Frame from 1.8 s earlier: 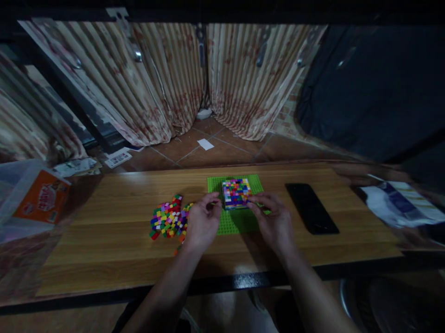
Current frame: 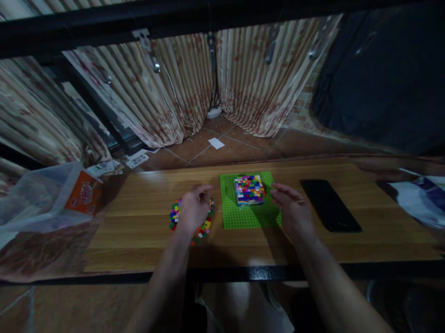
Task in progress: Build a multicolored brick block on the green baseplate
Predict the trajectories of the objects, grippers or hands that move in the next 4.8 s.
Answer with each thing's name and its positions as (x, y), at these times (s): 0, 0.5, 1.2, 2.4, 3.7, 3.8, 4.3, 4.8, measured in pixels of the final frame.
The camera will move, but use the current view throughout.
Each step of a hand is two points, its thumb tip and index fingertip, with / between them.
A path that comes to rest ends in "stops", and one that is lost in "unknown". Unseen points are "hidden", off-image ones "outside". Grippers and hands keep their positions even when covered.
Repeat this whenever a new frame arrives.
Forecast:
small yellow brick: hidden hidden hidden (242, 205) (261, 195) stops
left hand: (208, 193)/(215, 188) (198, 201)/(207, 200) (205, 209)/(214, 207) (241, 205)/(245, 209) (236, 203)/(238, 203) stops
right hand: (271, 191)/(273, 187) (267, 192)/(269, 188) (264, 193)/(267, 189) (246, 207)/(242, 204) (259, 196)/(262, 195) (260, 196)/(264, 194) (262, 189)/(265, 191) (259, 191)/(263, 192)

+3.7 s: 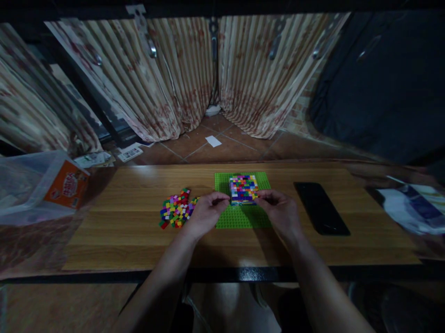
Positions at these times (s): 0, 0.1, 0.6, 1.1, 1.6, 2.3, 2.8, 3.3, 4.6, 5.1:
small dark brick: hidden hidden hidden hidden hidden (206, 212) (208, 208) (264, 197) (261, 196) hidden
left hand: (230, 203)/(232, 203) (230, 203)/(232, 203) (229, 202)/(231, 203) (228, 202)/(231, 202) (207, 188)/(209, 188) (199, 187)/(200, 186) (200, 189)/(202, 189) (209, 191)/(211, 192) (214, 194)/(218, 194) (235, 210)/(236, 195)
right hand: (254, 197)/(256, 195) (255, 197)/(258, 194) (256, 190)/(260, 192) (253, 191)/(258, 192) (263, 189)/(263, 192) (206, 214)/(206, 212) (213, 211)/(207, 210) (267, 201)/(262, 197) (261, 197)/(264, 194) (258, 197)/(263, 193)

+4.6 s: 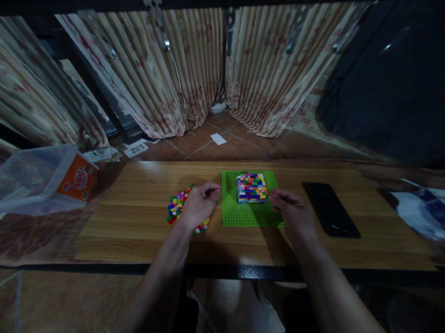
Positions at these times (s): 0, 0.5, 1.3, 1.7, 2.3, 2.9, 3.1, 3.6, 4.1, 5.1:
green baseplate with multicolored brick block: (251, 196) (250, 197) (262, 198) (263, 199) (263, 206) stops
small purple brick: hidden hidden hidden hidden hidden hidden hidden (203, 199) (233, 197) (289, 180)
left hand: (222, 191)/(225, 191) (242, 208)/(243, 193) (291, 259)/(292, 233) (251, 205)/(242, 178) (251, 228)/(254, 199) (197, 200)/(204, 193) (195, 204)/(202, 202) (203, 201)/(207, 201) (231, 200)/(233, 198) (246, 188)/(251, 186)
right hand: (269, 196)/(271, 192) (266, 195)/(271, 191) (292, 184)/(292, 186) (288, 186)/(286, 188) (278, 189)/(276, 186) (280, 191)/(279, 185) unknown

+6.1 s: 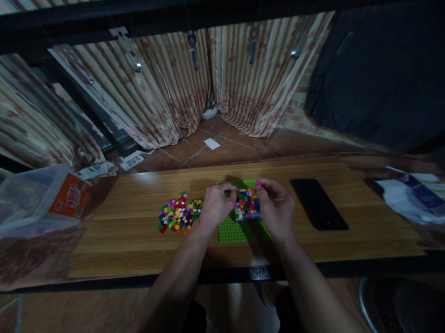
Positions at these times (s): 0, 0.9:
small purple brick: (259, 184) (233, 196)
left hand: (234, 191)/(240, 191) (228, 202)/(227, 184)
right hand: (258, 185)/(254, 183) (236, 195)/(231, 194)

